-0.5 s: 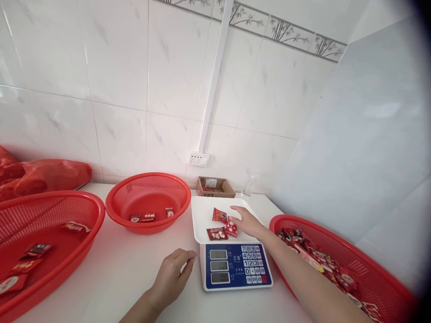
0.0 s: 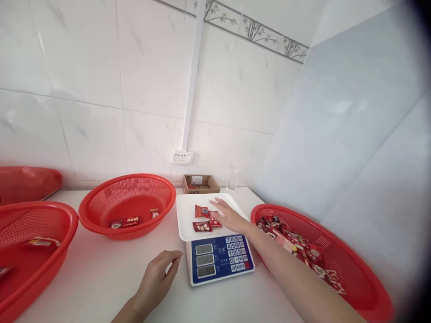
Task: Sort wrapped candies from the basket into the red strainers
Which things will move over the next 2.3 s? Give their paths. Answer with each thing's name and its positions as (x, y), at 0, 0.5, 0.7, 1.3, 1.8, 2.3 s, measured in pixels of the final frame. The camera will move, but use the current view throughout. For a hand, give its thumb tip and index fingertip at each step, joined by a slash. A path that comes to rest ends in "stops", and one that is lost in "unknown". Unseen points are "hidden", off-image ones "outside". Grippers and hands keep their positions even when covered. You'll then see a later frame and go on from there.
right hand: (214, 212)/(212, 201) (311, 287)/(305, 281) (303, 271)/(297, 268) (297, 259)/(291, 254) (310, 291)/(298, 283) (242, 220)/(240, 219)

